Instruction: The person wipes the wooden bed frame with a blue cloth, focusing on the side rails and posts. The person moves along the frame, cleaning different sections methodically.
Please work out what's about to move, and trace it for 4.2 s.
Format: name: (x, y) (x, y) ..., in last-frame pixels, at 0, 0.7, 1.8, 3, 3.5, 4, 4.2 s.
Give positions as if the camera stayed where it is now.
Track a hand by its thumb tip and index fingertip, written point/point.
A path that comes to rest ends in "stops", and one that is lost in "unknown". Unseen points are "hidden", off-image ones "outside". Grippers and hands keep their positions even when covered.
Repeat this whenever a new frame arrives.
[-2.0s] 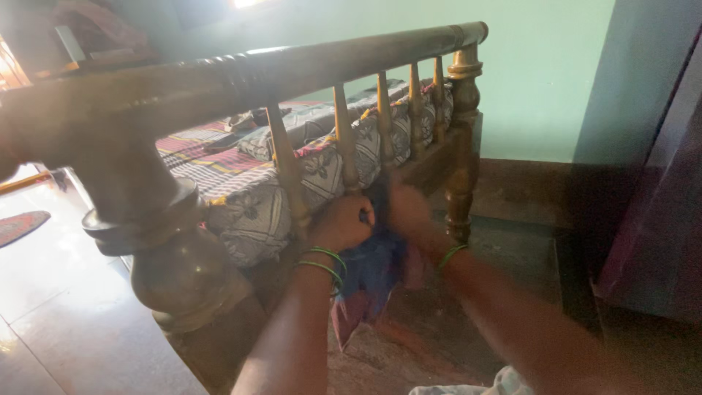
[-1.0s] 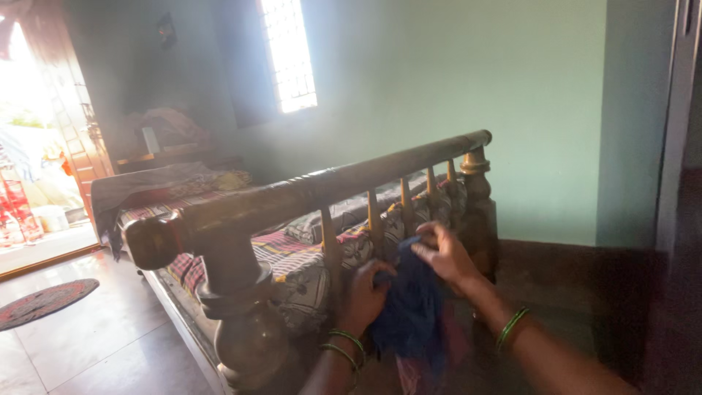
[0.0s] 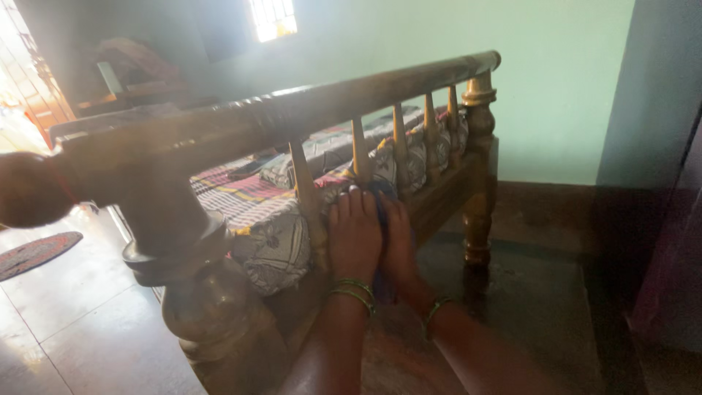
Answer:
blue cloth with pink patch: (382, 236) (414, 238) (400, 218) (408, 216) (395, 243) (397, 251) (406, 233)
left hand: (370, 210)/(366, 202) (381, 195)/(384, 179) (372, 164)/(356, 153) (368, 171)/(349, 154) (358, 171)/(337, 148) (363, 181)/(342, 148) (369, 182)/(342, 149)
right hand: (372, 228)/(383, 196) (432, 200)/(435, 163) (401, 173)/(413, 160) (392, 142)/(404, 132) (405, 203)/(410, 193) (411, 238)/(412, 242) (430, 177)/(434, 178)

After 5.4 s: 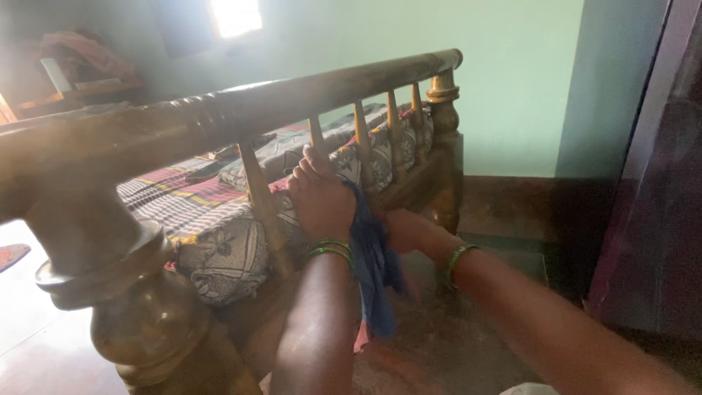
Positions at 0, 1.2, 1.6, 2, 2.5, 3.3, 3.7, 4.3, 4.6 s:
blue cloth with pink patch: (373, 263) (364, 276) (366, 265) (364, 264) (369, 271) (379, 280) (368, 309) (359, 339) (320, 338)
left hand: (328, 175)/(301, 145) (333, 190)/(302, 152) (337, 186)/(307, 145) (338, 187)/(310, 150) (352, 191)/(318, 151) (348, 190)/(319, 151) (346, 225)/(336, 205) (293, 234)/(307, 225) (299, 242)/(309, 232)
right hand: (387, 238)/(374, 220) (366, 247)/(368, 234) (375, 240)/(380, 228) (381, 236)/(380, 223) (380, 246)/(381, 241) (372, 239)/(378, 233) (373, 278)/(366, 239) (404, 327)/(405, 327) (392, 342)/(386, 342)

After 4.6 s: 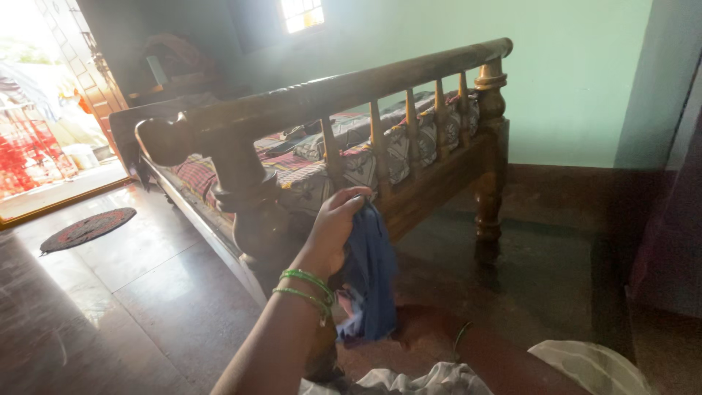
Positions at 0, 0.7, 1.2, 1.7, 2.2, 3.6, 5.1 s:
blue cloth with pink patch: (369, 269) (374, 251) (373, 257) (373, 256) (394, 252) (432, 206) (436, 211)
left hand: (356, 199)/(363, 193) (345, 213)/(342, 188) (357, 219)/(355, 194) (355, 226)/(356, 214) (384, 267)/(386, 263) (437, 246)/(434, 245) (420, 203)/(412, 182)
right hand: (423, 297)/(418, 298) (364, 217)/(362, 196) (360, 234)/(359, 213) (372, 231)/(368, 210) (396, 212)/(397, 208) (437, 202)/(438, 194) (434, 195)/(436, 190)

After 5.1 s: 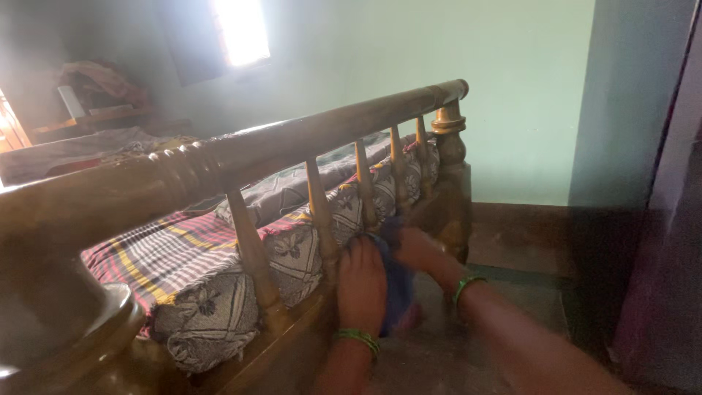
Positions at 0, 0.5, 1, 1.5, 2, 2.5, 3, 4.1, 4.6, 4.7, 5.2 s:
blue cloth with pink patch: (396, 274) (394, 270) (404, 311) (429, 242) (410, 276) (416, 269) (425, 249) (420, 246) (422, 253) (424, 253) (425, 243)
left hand: (374, 269)/(364, 242) (371, 264)/(368, 251) (385, 269)/(395, 244) (402, 229)/(396, 225) (409, 229)/(407, 232) (411, 223)/(409, 228) (408, 225)/(406, 227) (403, 239)/(403, 232) (410, 238)/(410, 222) (410, 240)/(411, 231) (417, 227)/(422, 206)
right hand: (393, 250)/(395, 242) (389, 236)/(393, 233) (420, 277)/(415, 274) (420, 195)/(422, 197) (438, 273)/(443, 265) (435, 290)/(435, 276) (414, 206)/(414, 199) (414, 212)/(416, 211) (419, 218)/(417, 213) (419, 220)/(415, 213) (433, 213)/(430, 204)

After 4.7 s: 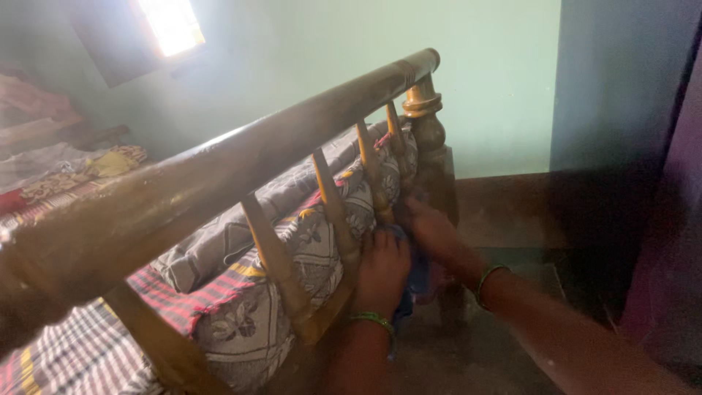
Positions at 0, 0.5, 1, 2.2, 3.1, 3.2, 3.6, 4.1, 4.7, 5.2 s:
blue cloth with pink patch: (416, 269) (415, 258) (423, 225) (429, 225) (432, 224) (430, 224) (435, 224) (422, 225) (399, 268) (352, 338)
left hand: (396, 259)/(396, 246) (403, 243)/(404, 216) (410, 232)/(403, 210) (411, 225)/(411, 211) (419, 223)/(417, 214) (417, 224)/(416, 212) (423, 224)/(418, 212) (417, 246)/(407, 216) (382, 278)/(375, 260) (310, 275)/(303, 266)
right hand: (402, 226)/(397, 218) (417, 215)/(412, 205) (419, 208)/(413, 186) (423, 209)/(411, 181) (415, 186)/(413, 172) (413, 188)/(411, 178) (421, 197)/(417, 190) (408, 184)/(410, 171) (390, 252)/(392, 230) (355, 286)/(347, 276)

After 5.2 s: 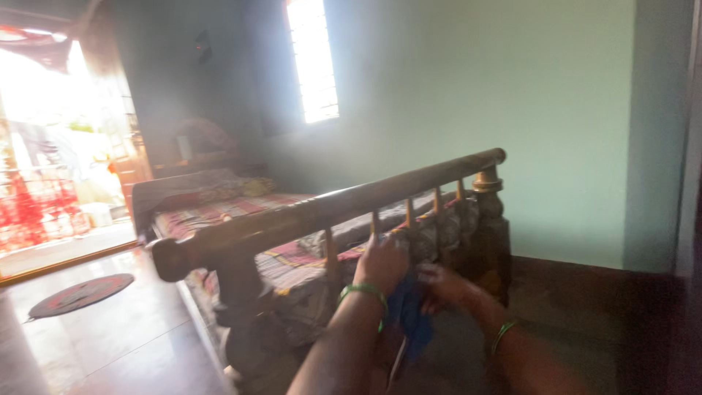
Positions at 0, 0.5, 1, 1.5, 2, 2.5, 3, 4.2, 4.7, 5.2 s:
blue cloth with pink patch: (408, 309) (288, 244) (326, 218) (432, 195) (481, 176) (485, 170) (440, 194) (294, 214) (344, 198) (259, 214)
left hand: (397, 258)/(393, 255) (259, 184)/(245, 184) (331, 197)/(308, 189) (436, 176)/(425, 170) (480, 157)/(465, 158) (481, 173)/(473, 152) (427, 201)/(426, 170) (279, 198)/(255, 200) (316, 175)/(311, 182) (240, 183)/(227, 199)
right hand: (416, 283)/(411, 279) (274, 202)/(273, 195) (332, 174)/(336, 181) (432, 156)/(427, 161) (470, 139)/(471, 144) (468, 146)/(470, 149) (428, 166)/(426, 164) (289, 171)/(289, 170) (328, 155)/(328, 154) (271, 218)/(247, 182)

